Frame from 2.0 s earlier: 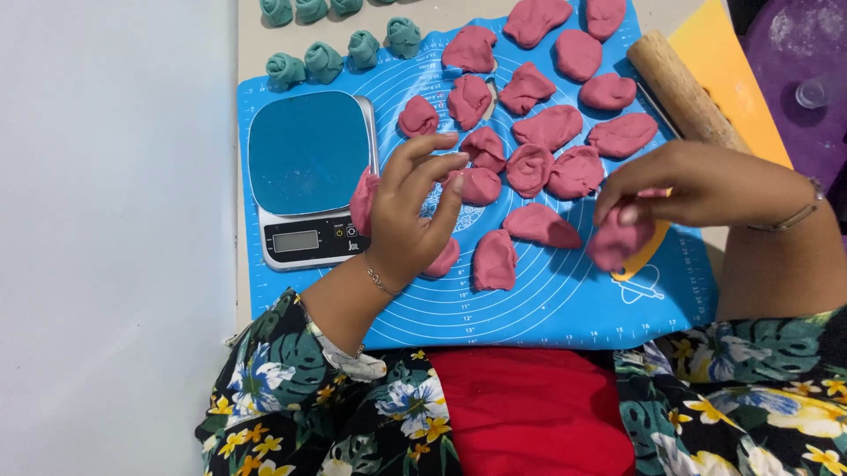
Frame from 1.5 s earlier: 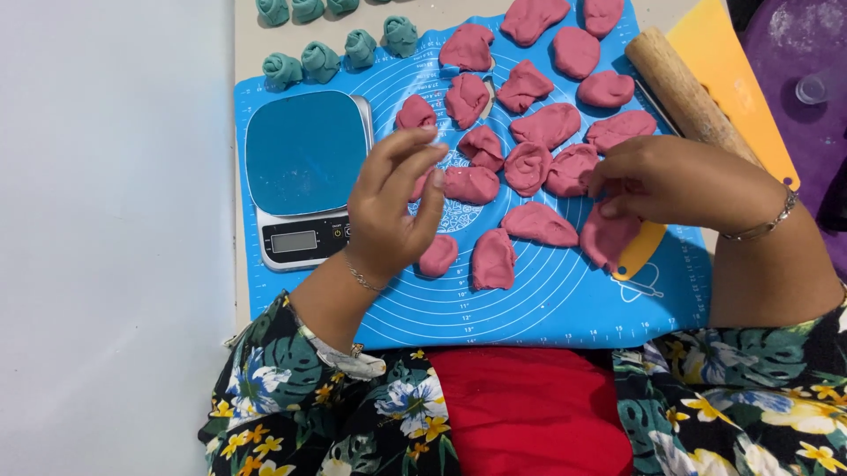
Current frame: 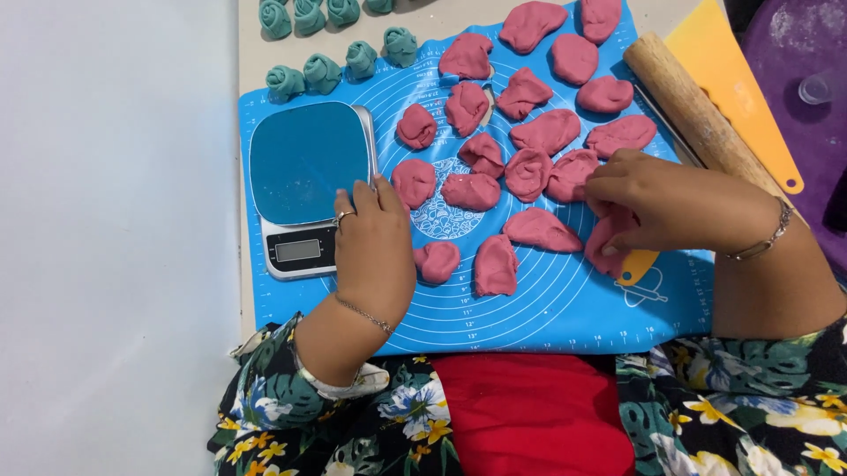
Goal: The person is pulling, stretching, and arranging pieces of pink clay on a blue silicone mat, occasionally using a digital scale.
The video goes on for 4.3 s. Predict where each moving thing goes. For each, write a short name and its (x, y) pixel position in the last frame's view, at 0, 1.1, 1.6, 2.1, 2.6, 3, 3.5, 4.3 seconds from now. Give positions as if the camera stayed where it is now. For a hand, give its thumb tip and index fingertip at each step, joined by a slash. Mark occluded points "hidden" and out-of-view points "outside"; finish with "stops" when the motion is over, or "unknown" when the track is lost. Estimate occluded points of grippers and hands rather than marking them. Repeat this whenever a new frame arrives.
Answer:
large pink clay lump: hidden (480, 216) (509, 208) (506, 220) (501, 236) (501, 240) (488, 244) (478, 212)
flat oval pink clay piece: (609, 242) (599, 269) stops
left hand: (385, 231)/(377, 178) (463, 221)/(478, 184) (510, 223)/(512, 178) (519, 263)/(509, 191) (526, 265)/(508, 220) (519, 259)/(503, 233) (485, 253)/(495, 236) (447, 233)/(473, 190)
right hand: (609, 257)/(620, 227) (573, 177)/(569, 167) (524, 214)/(509, 149) (527, 205)/(521, 185) (507, 250)/(491, 203) (516, 245)/(492, 204) (516, 252)/(493, 229) (550, 220)/(534, 204)

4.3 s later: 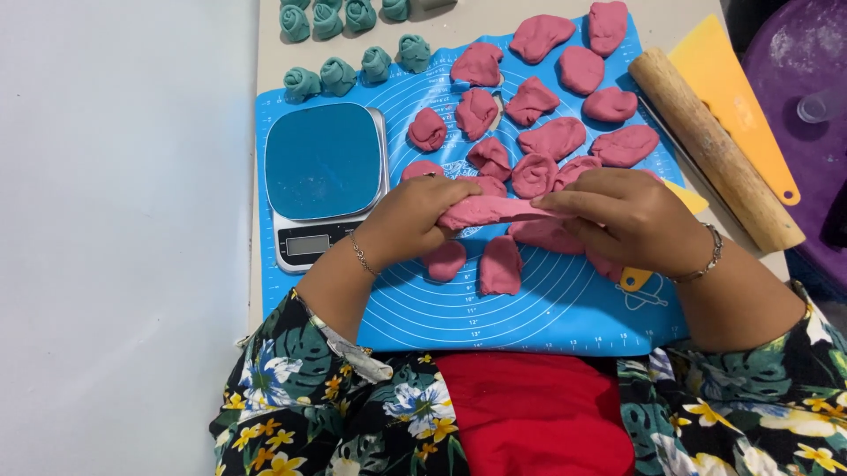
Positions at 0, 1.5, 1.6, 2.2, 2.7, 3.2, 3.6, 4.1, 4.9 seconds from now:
large pink clay lump: (487, 212) (454, 150) (457, 155) (504, 201) (511, 215) (504, 210) (480, 175) (478, 174) (483, 189)
small folded pink clay piece: hidden (616, 109) (607, 116) (569, 152) (540, 184) (591, 170) (650, 89) (657, 117) (621, 141)
left hand: (456, 233)/(482, 191) (440, 157)/(432, 116) (445, 160)/(433, 115) (484, 203)/(500, 167) (494, 212)/(508, 187) (491, 222)/(493, 205) (471, 184)/(467, 172) (472, 183)/(468, 172) (466, 187)/(482, 169)
right hand: (557, 220)/(542, 203) (610, 139)/(616, 81) (592, 167)/(605, 88) (577, 201)/(563, 134) (544, 209)/(519, 177) (626, 176)/(588, 158) (665, 98)/(652, 62) (664, 101)/(646, 104) (611, 136)/(601, 134)

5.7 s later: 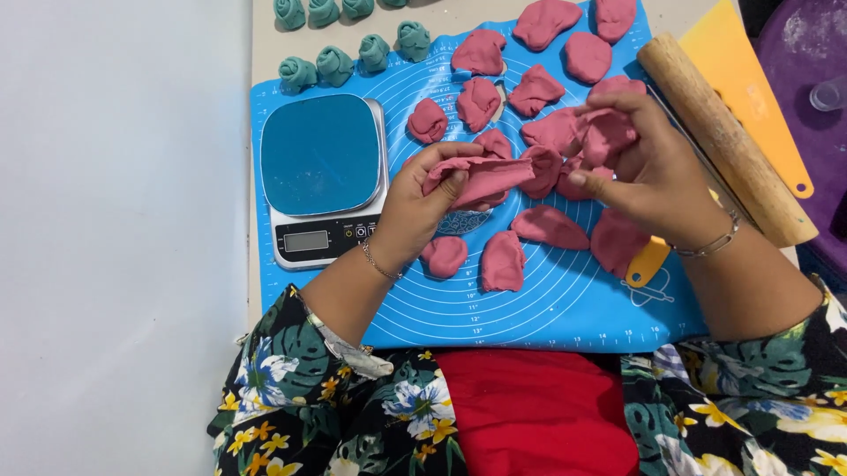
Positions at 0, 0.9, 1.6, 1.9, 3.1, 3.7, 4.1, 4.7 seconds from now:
large pink clay lump: (479, 177) (476, 174) (472, 172) (470, 170) (417, 138) (446, 160) (470, 173) (475, 211)
small folded pink clay piece: (606, 136) (610, 132) (628, 131) (617, 135) (498, 176) (485, 197) (452, 224) (452, 224)
left hand: (467, 168)/(480, 150) (462, 164)/(474, 151) (459, 162)/(472, 151) (458, 161)/(469, 150) (397, 133)/(409, 119) (431, 153)/(434, 124) (452, 163)/(468, 158) (491, 209)/(492, 200)
right hand: (574, 177)/(584, 108) (618, 128)/(596, 123) (628, 129)/(614, 111) (608, 134)/(594, 107) (526, 198)/(494, 145) (499, 213)/(483, 174) (507, 225)/(532, 126) (490, 229)/(480, 203)

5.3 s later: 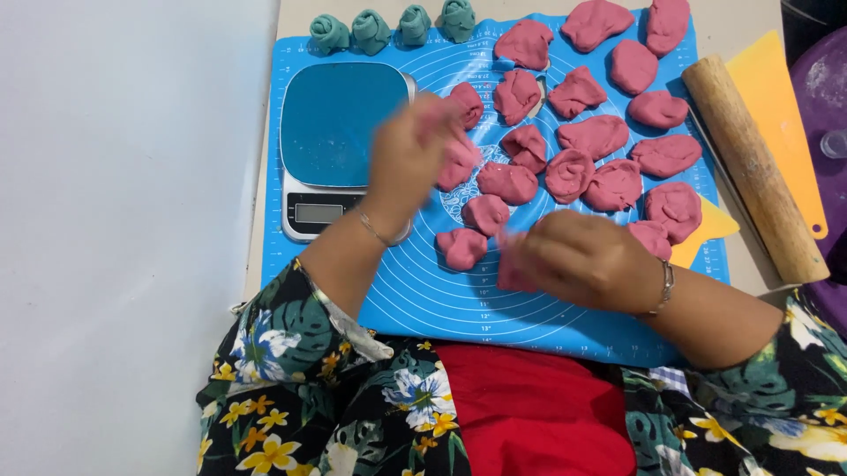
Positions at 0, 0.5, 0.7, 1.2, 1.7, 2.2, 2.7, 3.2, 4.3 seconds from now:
large pink clay lump: (513, 251) (535, 180) (536, 172) (546, 168) (545, 166) (557, 158) (556, 158) (553, 159) (534, 192)
small pink clay ball: (443, 126) (464, 106) (464, 111) (420, 108) (428, 118) (420, 89) (390, 73) (384, 103) (370, 118)
left hand: (449, 125)/(458, 114) (441, 104)/(477, 82) (448, 117)/(483, 88) (457, 114)/(436, 78) (442, 103)/(460, 120) (441, 107)/(437, 63) (399, 70)/(414, 50) (378, 114)/(377, 79) (531, 223)/(542, 147)
right hand: (521, 255)/(514, 244) (544, 216)/(540, 174) (550, 200)/(541, 163) (552, 194)/(551, 153) (553, 192)/(551, 151) (561, 186)/(564, 146) (562, 184)/(561, 146) (556, 183)/(557, 145) (537, 220)/(540, 152)

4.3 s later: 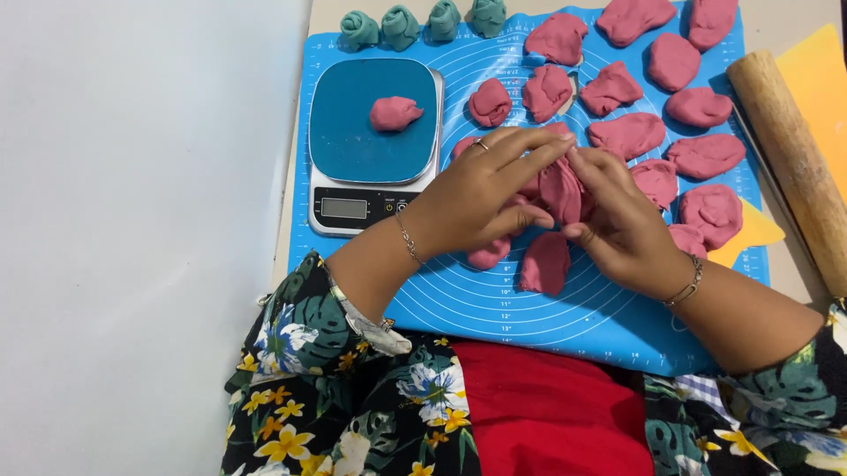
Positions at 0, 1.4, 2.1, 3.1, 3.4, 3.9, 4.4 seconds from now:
large pink clay lump: (561, 192) (545, 213) (556, 192) (605, 159) (567, 187) (554, 202) (545, 188)
small folded pink clay piece: (511, 214) (511, 214) (511, 214) (511, 214) (517, 186) hidden hidden
left hand: (557, 223)/(571, 145) (547, 225)/(528, 213) (520, 183)/(544, 179) (504, 218)/(523, 187) (523, 182)/(530, 181) (561, 222)/(564, 213) (545, 194)/(548, 188)
right hand: (563, 220)/(568, 150) (538, 238)/(532, 178) (589, 183)/(565, 168) (618, 158)/(619, 123) (576, 187)/(584, 154) (569, 194)/(572, 176) (587, 185)/(577, 175)

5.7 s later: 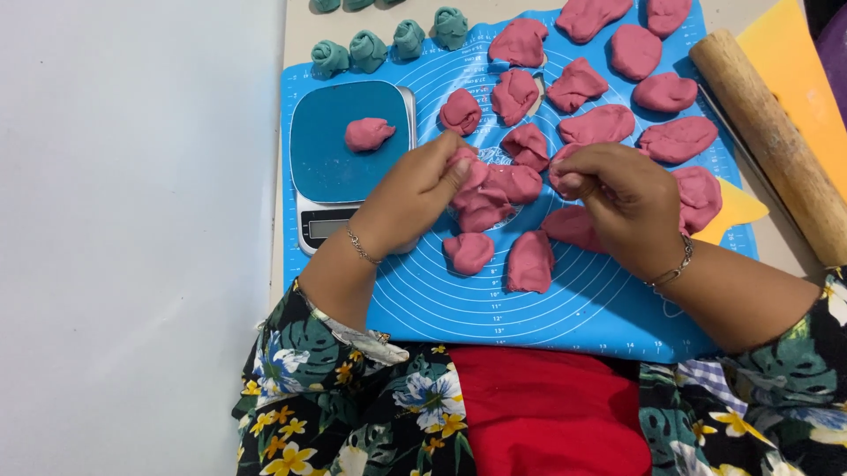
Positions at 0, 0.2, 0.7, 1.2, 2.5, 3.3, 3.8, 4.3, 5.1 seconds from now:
large pink clay lump: (466, 169) (459, 168) (515, 193) (515, 190) (538, 203) (528, 196) (578, 154) (560, 173) (521, 198)
left hand: (465, 163)/(468, 167) (464, 166)/(458, 168) (517, 216)/(517, 171) (519, 197)/(527, 171) (529, 211)/(530, 172) (520, 211)/(530, 158) (473, 217)/(488, 177) (470, 195)/(492, 184) (483, 187)/(484, 172)
right hand: (561, 165)/(550, 166) (579, 155)/(560, 143) (551, 193)/(552, 179) (548, 232)/(512, 188) (548, 190)/(542, 178) (530, 212)/(538, 193) (599, 154)/(612, 145) (555, 171)/(557, 151) (549, 213)/(516, 183)

